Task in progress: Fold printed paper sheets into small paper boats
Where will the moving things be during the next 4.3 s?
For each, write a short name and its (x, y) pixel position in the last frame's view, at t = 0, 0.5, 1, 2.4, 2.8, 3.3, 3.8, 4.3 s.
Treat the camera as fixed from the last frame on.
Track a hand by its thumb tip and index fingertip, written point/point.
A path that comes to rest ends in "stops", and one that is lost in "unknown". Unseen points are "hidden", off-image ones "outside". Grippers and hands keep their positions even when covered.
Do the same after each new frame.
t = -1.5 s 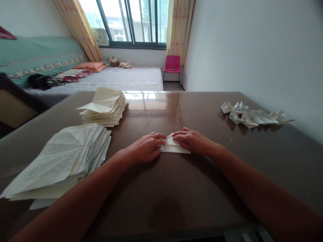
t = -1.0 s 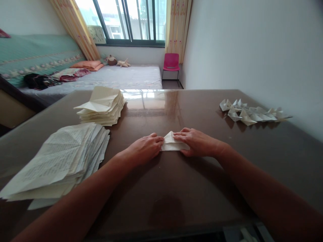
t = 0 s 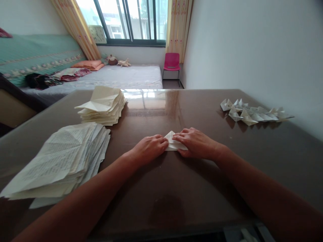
right hand: (180, 151)/(173, 140) (181, 141)/(180, 145) (182, 140)/(183, 141) (184, 137)/(184, 138) (187, 141)/(187, 143) (186, 143)/(189, 142) (188, 142)/(191, 142) (176, 147)/(168, 143)

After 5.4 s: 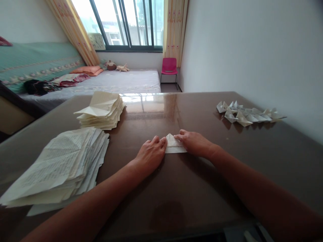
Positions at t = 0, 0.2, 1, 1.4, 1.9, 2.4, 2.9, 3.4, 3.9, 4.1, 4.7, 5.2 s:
partly folded paper boat: (172, 145) (173, 145) (172, 143) (173, 140) (172, 140) (176, 143) (178, 144) (179, 145) (183, 144) (184, 147) (183, 147) (181, 144)
left hand: (163, 150)/(168, 143) (163, 149)/(167, 142) (166, 150)/(168, 143) (171, 145)/(171, 145) (170, 138)/(167, 137) (177, 156)/(181, 151) (184, 160)/(188, 148) (183, 160)/(187, 148) (184, 152)/(186, 147) (182, 147)/(188, 141) (181, 144)/(185, 141) (182, 154)/(179, 150)
right hand: (183, 141)/(177, 139) (183, 139)/(187, 140) (179, 142)/(181, 136) (175, 133)/(177, 134) (177, 135)/(174, 125) (176, 140)/(170, 130) (193, 142)/(191, 142) (190, 145)/(188, 143) (192, 144)/(190, 143) (191, 138)/(190, 138) (191, 141)/(191, 141) (187, 150)/(190, 146)

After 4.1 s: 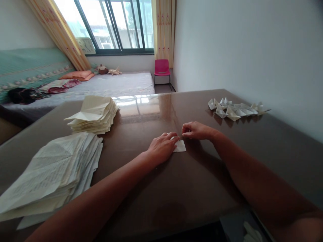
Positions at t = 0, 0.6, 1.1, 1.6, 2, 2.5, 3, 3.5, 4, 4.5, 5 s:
partly folded paper boat: (178, 145) (177, 145) (175, 143) (177, 147) (178, 145) (176, 144) (175, 144) (174, 143) (175, 143) (175, 143) (169, 146)
left hand: (176, 146)/(181, 140) (175, 143)/(179, 140) (177, 152)/(173, 149) (175, 144)/(177, 141) (174, 144)/(178, 139) (174, 149)/(182, 145) (174, 148)/(178, 145) (173, 149)/(183, 144) (175, 151)/(184, 146) (174, 151)/(184, 146) (160, 144)/(166, 146)
right hand: (184, 136)/(184, 136) (184, 139)/(185, 139) (181, 148)/(184, 144) (182, 145)/(184, 144) (181, 143)/(186, 144) (183, 143)/(183, 143) (182, 145)/(180, 144) (182, 142)/(182, 137) (182, 142)/(177, 133) (181, 145)/(174, 129) (171, 142)/(170, 142)

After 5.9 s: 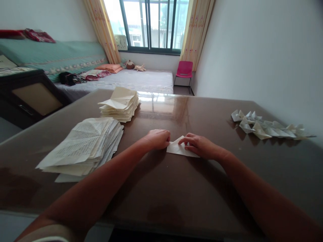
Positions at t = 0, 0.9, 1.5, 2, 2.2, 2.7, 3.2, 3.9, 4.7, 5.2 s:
partly folded paper boat: (178, 147) (179, 147) (181, 147) (178, 148) (178, 147) (179, 147) (179, 147) (182, 147) (182, 144) (184, 145)
left hand: (169, 144)/(169, 144) (171, 143)/(170, 143) (175, 157)/(175, 154) (180, 166)/(180, 165) (167, 149)/(171, 150) (164, 148)/(172, 149) (163, 147)/(175, 147) (171, 154)/(169, 154) (174, 152)/(172, 150) (173, 148)/(173, 150)
right hand: (186, 147)/(179, 146) (186, 146)/(174, 144) (186, 145)/(176, 139) (184, 150)/(172, 145) (185, 149)/(173, 146) (187, 148)/(175, 147) (189, 148)/(175, 146) (194, 164)/(182, 147) (193, 151)/(184, 146) (200, 152)/(193, 141)

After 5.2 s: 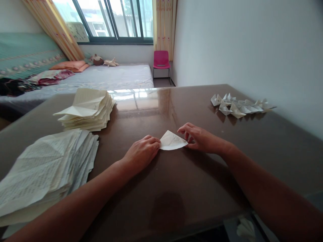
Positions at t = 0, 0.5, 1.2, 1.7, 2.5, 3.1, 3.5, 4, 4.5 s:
left hand: (160, 148)/(161, 150) (160, 148)/(160, 150) (160, 141)/(155, 145) (160, 141)/(154, 144) (168, 149)/(176, 142) (165, 152)/(172, 144) (161, 151)/(164, 145) (155, 150)/(155, 150) (152, 150)/(151, 153)
right hand: (187, 145)/(179, 135) (187, 144)/(185, 145) (183, 139)/(186, 141) (182, 139)/(187, 141) (182, 137)/(182, 136) (179, 144)/(175, 147) (187, 144)/(182, 149) (192, 144)/(188, 148) (192, 144)/(189, 147)

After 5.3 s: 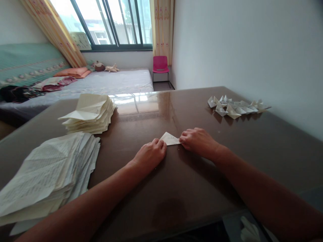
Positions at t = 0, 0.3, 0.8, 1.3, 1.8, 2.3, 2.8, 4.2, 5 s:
left hand: (160, 151)/(164, 147) (160, 150)/(162, 148) (159, 149)/(162, 146) (160, 147)/(160, 148) (160, 147)/(159, 148) (158, 142)/(158, 142) (164, 145)/(171, 141) (170, 150)/(177, 143) (170, 150)/(177, 143)
right hand: (184, 143)/(185, 144) (184, 143)/(184, 144) (184, 140)/(185, 141) (181, 144)/(181, 142) (182, 141)/(185, 143) (182, 136)/(181, 136) (176, 140)/(176, 138) (177, 138)/(178, 138) (179, 138)/(179, 137)

